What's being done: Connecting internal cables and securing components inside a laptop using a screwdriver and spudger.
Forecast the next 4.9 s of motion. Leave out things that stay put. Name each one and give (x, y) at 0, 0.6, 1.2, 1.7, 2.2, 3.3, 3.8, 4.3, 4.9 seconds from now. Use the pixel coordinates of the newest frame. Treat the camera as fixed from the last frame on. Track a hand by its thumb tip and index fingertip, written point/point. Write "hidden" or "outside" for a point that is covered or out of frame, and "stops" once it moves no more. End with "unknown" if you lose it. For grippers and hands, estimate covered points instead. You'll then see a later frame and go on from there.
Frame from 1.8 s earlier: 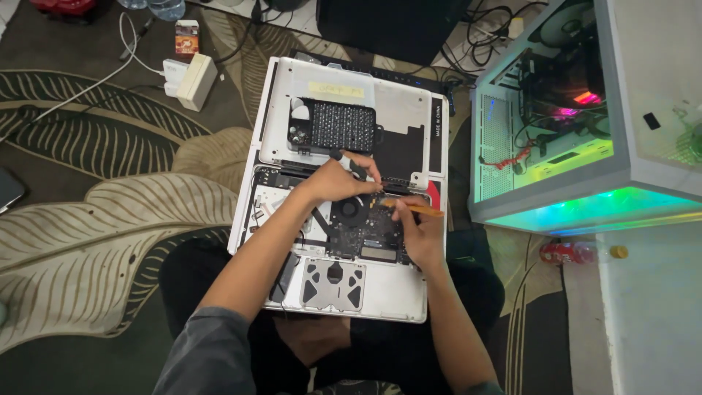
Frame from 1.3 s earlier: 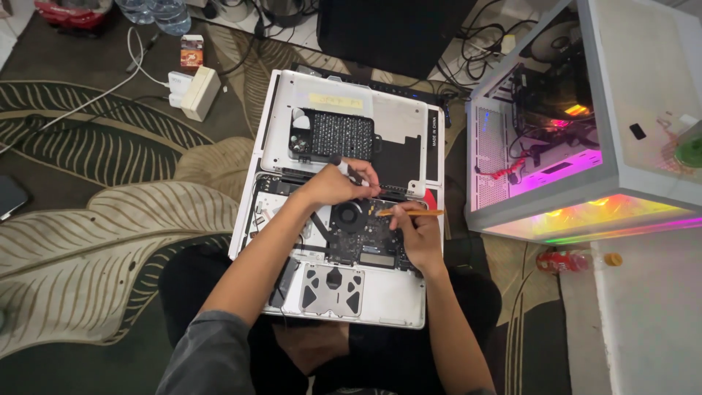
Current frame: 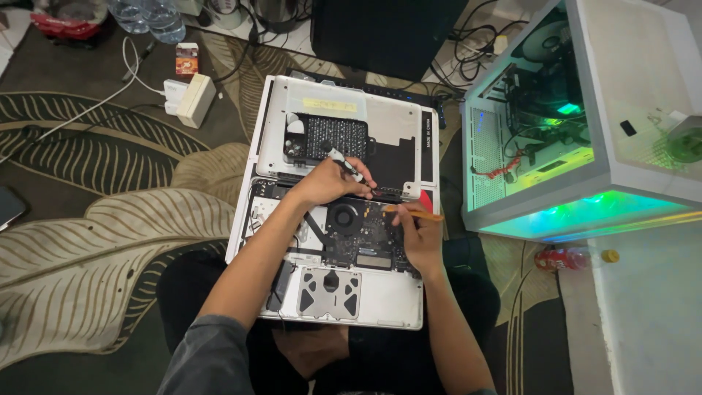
orange-handled brush: (412, 213) (416, 212) (432, 210) (437, 211) (443, 214) (435, 209) (433, 208) (440, 213) (434, 212)
right hand: (401, 206)/(394, 217) (405, 204)/(397, 214) (423, 200)/(413, 212) (433, 198)/(417, 216) (439, 201)/(422, 216) (431, 197)/(417, 208) (429, 197)/(416, 202) (437, 202)/(422, 217) (428, 200)/(415, 213)

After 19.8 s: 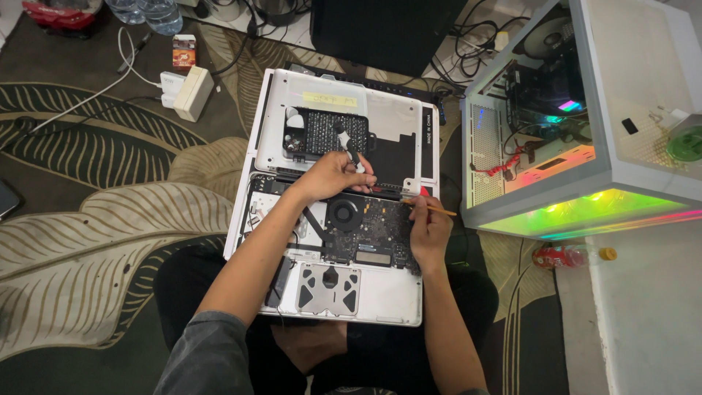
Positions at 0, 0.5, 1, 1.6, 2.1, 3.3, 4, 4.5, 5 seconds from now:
orange-handled brush: (428, 206) (427, 206) (432, 208) (437, 210) (430, 212) (410, 206) (404, 200) (400, 201) (392, 203)
right hand: (421, 199)/(410, 204) (421, 198)/(409, 204) (427, 198)/(413, 210) (434, 201)/(418, 212) (420, 205)/(413, 218) (403, 198)/(392, 213) (398, 192)/(385, 207) (394, 192)/(381, 209) (380, 196)/(370, 208)

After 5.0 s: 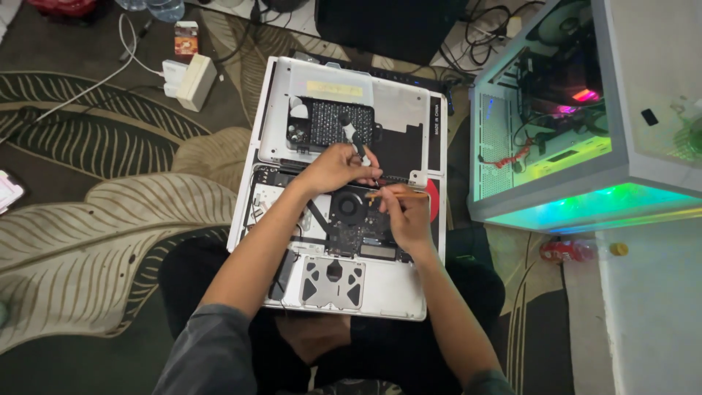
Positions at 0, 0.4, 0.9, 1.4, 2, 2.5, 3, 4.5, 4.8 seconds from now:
orange-handled brush: (398, 195) (395, 199) (399, 212) (400, 217) (407, 215) (411, 213) (409, 214) (430, 213) (441, 208)
left hand: (375, 175)/(377, 168) (375, 176)/(376, 168) (376, 181)/(379, 171) stops
right hand: (386, 187)/(376, 200) (385, 194)/(377, 210) (396, 207)/(385, 218) (397, 212)/(387, 226) (396, 210)/(388, 221) (405, 207)/(394, 220) (399, 210)/(393, 227) (417, 206)/(408, 219) (428, 203)/(420, 218)

